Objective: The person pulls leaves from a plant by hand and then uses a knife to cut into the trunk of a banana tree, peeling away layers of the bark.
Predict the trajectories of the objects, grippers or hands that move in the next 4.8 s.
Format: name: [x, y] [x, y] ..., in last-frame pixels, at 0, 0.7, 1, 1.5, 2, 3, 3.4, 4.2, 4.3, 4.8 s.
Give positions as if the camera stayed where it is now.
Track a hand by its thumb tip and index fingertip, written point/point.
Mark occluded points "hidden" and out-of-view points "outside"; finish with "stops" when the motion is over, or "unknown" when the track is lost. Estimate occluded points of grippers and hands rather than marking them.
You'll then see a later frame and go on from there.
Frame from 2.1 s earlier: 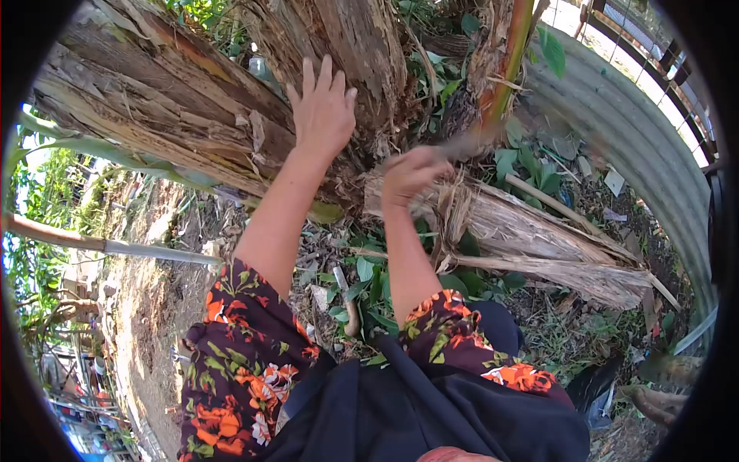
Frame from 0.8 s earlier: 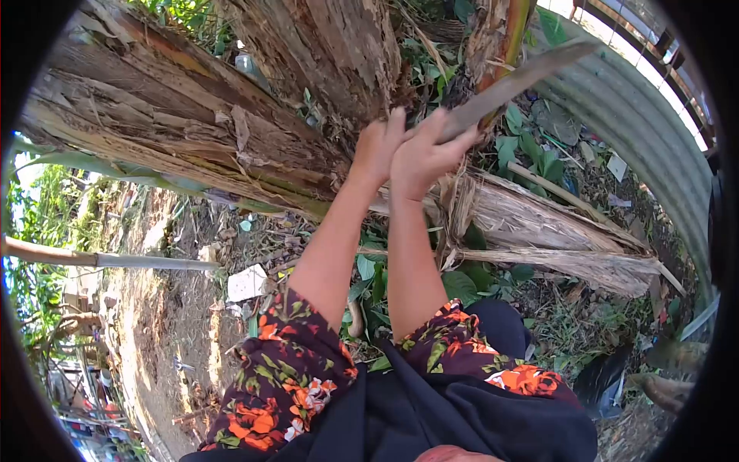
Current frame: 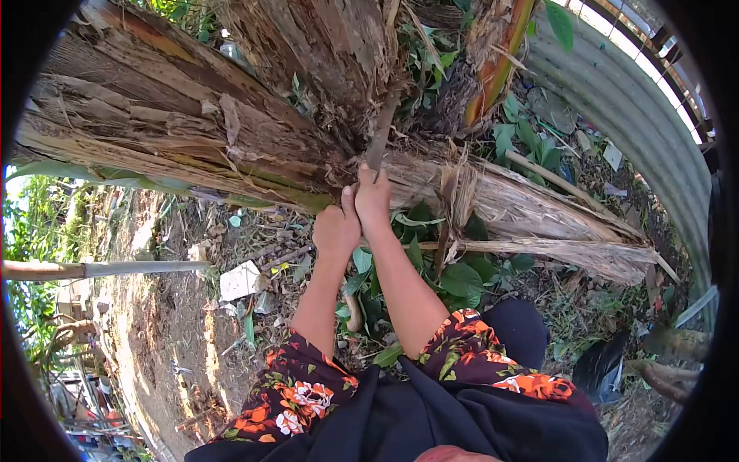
long machete: [379, 144] [400, 98] [397, 111] [375, 154] [353, 158] [280, 302] [289, 281] [316, 283] [321, 284] [341, 285]
short knife with curved wooden handle: [352, 308] [352, 308] [352, 308] [352, 308] [352, 308] [339, 287] [323, 273] [391, 109] [396, 103] [411, 86]
left hand: [350, 188]/[345, 221] [390, 118]/[381, 137] [387, 141]/[374, 155] [374, 191]/[359, 212] [337, 179]/[328, 199] [295, 312]/[294, 325] [312, 279]/[318, 287] [373, 129]/[366, 156] [377, 126]/[369, 154] [383, 118]/[369, 135]
right hand: [365, 164]/[363, 174] [393, 100]/[389, 112] [392, 120]/[381, 133] [380, 158]/[364, 173] [362, 151]/[336, 162] [345, 305]/[348, 295] [324, 282]/[328, 286] [387, 120]/[380, 136] [391, 115]/[383, 131] [391, 100]/[382, 113]

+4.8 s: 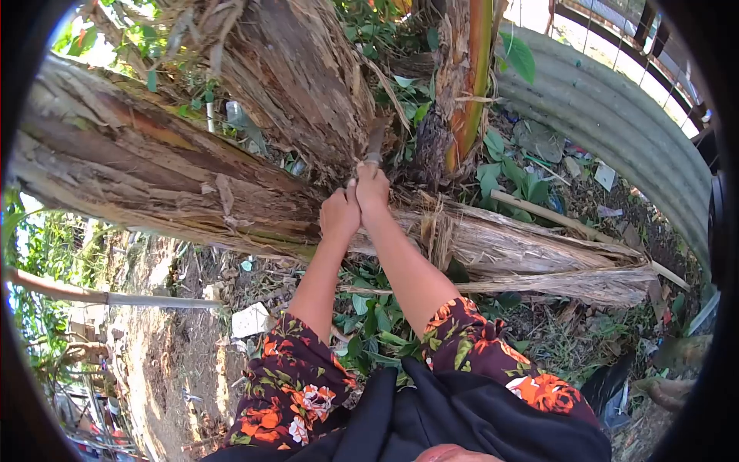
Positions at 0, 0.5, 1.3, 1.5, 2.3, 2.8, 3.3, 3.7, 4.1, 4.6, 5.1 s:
short knife with curved wooden handle: [373, 152] [340, 156] [356, 173] [364, 162] [366, 173] [363, 179] [359, 185] [372, 188] [373, 171] [362, 170] [366, 176]
left hand: [354, 181]/[348, 195] [341, 196]/[340, 197] [350, 204]/[345, 222] [360, 186]/[356, 203] [354, 205]/[353, 222] [355, 204]/[352, 225] [355, 211]/[348, 229] [352, 228]/[336, 219] [373, 225]/[352, 205] [365, 223]/[349, 213] [371, 229]/[352, 216]
right hand: [365, 162]/[359, 174] [360, 156]/[347, 172] [364, 178]/[349, 194] [372, 165]/[358, 179] [366, 177]/[354, 197] [363, 181]/[354, 199] [358, 187]/[351, 205] [372, 188]/[359, 198] [370, 173]/[362, 186] [360, 172]/[353, 187] [362, 175]/[355, 194]

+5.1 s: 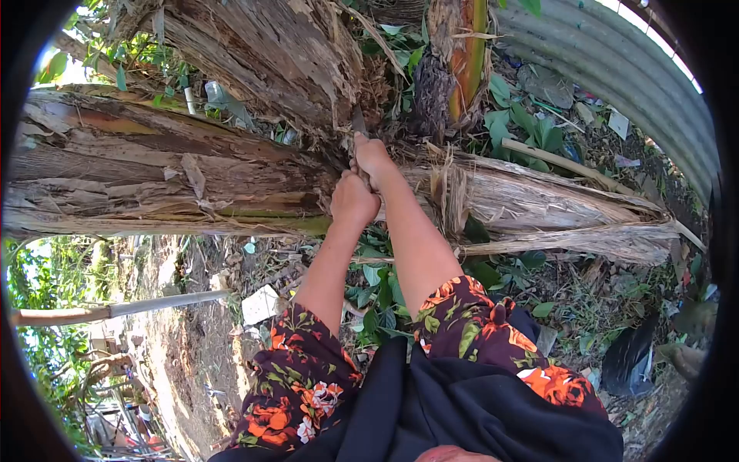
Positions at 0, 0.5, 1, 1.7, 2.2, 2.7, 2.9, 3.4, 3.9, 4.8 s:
short knife with curved wooden handle: [359, 129] [358, 133] [356, 133] [351, 136] [348, 137] [349, 135] [335, 157] [336, 167] [357, 137] [366, 96]
left hand: [374, 191]/[350, 179] [368, 197]/[349, 185] [368, 196]/[348, 186] [357, 196]/[340, 183] [352, 194]/[336, 183] [357, 197]/[340, 189] [360, 216]/[340, 205] [348, 211]/[335, 205] [361, 198]/[340, 182] [369, 155]/[354, 146]
right hand: [356, 132]/[351, 154] [357, 136]/[350, 159] [353, 139]/[350, 162] [347, 140]/[344, 162] [347, 138]/[345, 155] [347, 141]/[345, 158] [337, 169]/[338, 186] [329, 170]/[331, 186] [354, 134]/[347, 153] [363, 101]/[364, 117]

